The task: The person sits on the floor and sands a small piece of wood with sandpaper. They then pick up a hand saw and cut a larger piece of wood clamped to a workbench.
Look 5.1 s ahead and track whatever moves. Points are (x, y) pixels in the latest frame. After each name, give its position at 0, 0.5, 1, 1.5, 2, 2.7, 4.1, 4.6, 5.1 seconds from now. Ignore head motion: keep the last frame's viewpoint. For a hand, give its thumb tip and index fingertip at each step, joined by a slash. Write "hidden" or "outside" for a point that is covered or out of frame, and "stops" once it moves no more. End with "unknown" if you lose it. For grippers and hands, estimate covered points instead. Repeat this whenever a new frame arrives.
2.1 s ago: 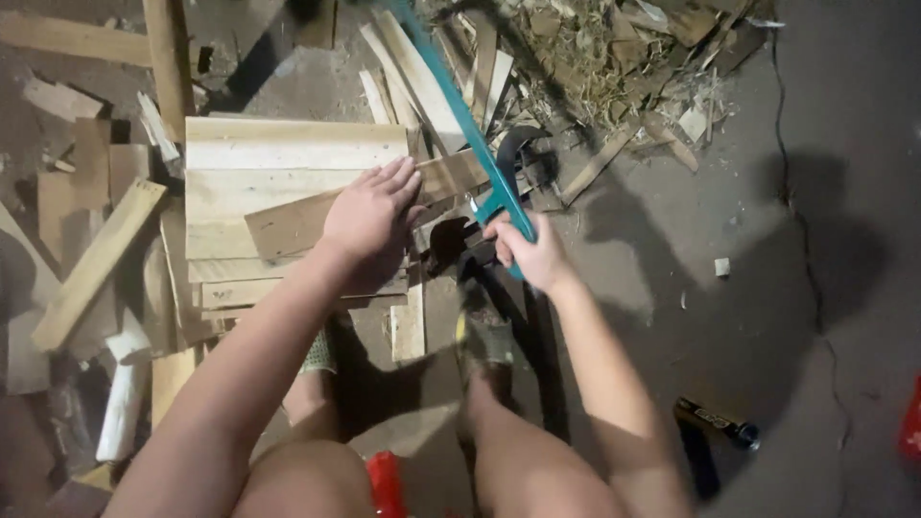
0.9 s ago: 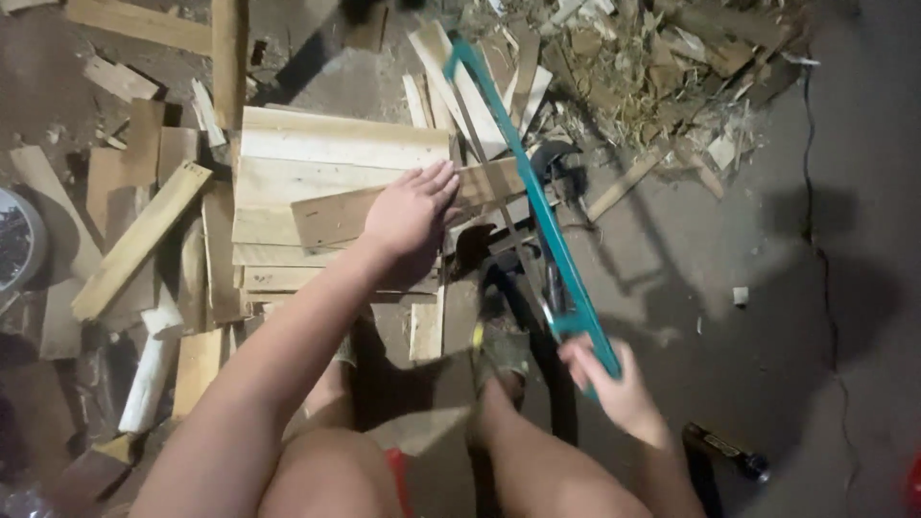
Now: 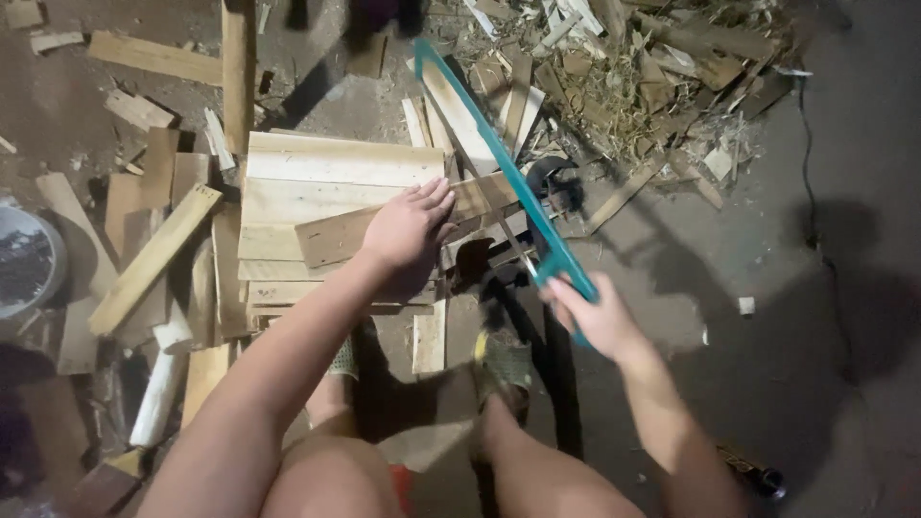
teal hacksaw: (511, 176) (518, 202) (538, 193) (529, 198) (511, 161) (549, 248) (530, 202) (492, 153) (539, 232)
right hand: (554, 281)/(548, 302) (561, 341)/(563, 350) (590, 312)/(582, 332) (576, 335)/(578, 339) (550, 266)/(550, 286) (610, 405)/(600, 409) (581, 298)/(571, 328) (525, 238)/(522, 261) (582, 385)/(576, 394)

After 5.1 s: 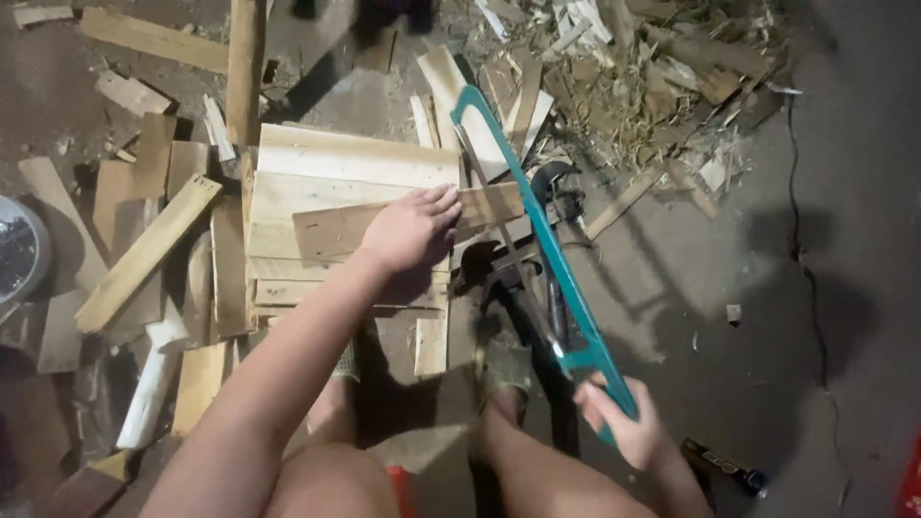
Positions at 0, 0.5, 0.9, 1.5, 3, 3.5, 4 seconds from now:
teal hacksaw: (545, 242) (545, 214) (498, 157) (557, 241) (545, 240) (516, 192) (529, 240)
right hand: (588, 394)/(582, 404) (590, 314)/(586, 346) (528, 270)/(525, 292) (611, 382)/(599, 393) (583, 400)/(572, 404) (545, 321)/(543, 333) (565, 395)/(565, 393)

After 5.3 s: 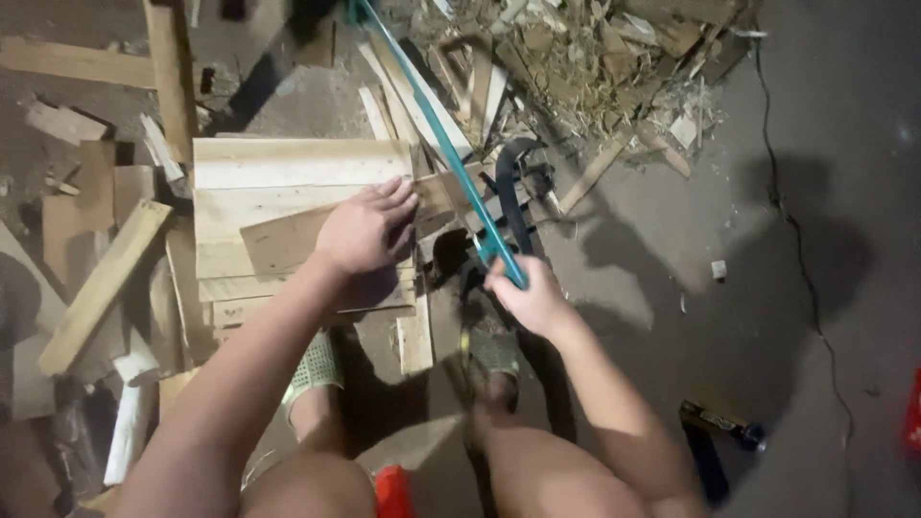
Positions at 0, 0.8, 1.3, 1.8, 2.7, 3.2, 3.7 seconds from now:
teal hacksaw: (445, 144) (513, 214) (501, 197) (501, 181) (516, 220) (457, 134) (518, 229)
right hand: (493, 281)/(491, 287) (567, 380)/(557, 383) (565, 337)/(553, 344) (562, 291)/(548, 301) (586, 379)/(569, 381) (501, 254)/(491, 261) (583, 381)/(575, 373)

